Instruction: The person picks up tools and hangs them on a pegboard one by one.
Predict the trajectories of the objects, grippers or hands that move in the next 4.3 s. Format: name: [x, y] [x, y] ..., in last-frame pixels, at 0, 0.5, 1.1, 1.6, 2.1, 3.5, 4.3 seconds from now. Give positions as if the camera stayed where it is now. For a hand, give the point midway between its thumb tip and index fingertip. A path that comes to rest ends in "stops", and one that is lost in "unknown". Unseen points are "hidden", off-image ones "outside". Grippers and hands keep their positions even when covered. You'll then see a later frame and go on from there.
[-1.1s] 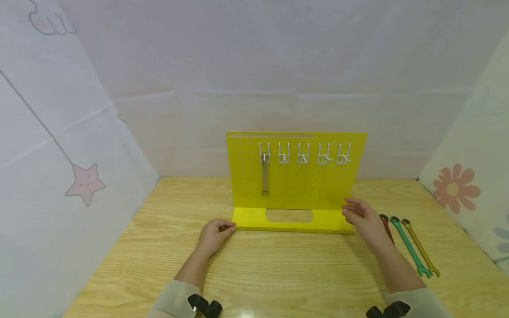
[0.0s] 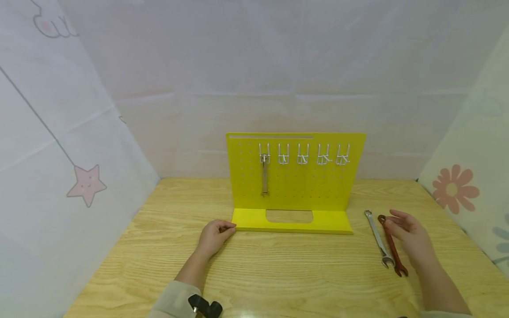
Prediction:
right hand: [379, 216] [399, 223] [415, 232] [414, 239] [411, 243] [417, 236] unknown

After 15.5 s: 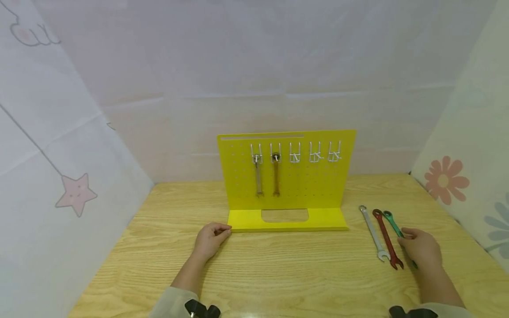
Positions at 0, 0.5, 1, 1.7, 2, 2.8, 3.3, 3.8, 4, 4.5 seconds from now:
green wrench: [402, 238] [404, 237] [401, 231] [395, 222] [386, 222] [359, 214] [343, 210] [325, 200] [320, 198] [309, 191]
right hand: [395, 234] [397, 232] [398, 227] [388, 218] [379, 215] [353, 207] [337, 204] [319, 197] [313, 194] [303, 189]

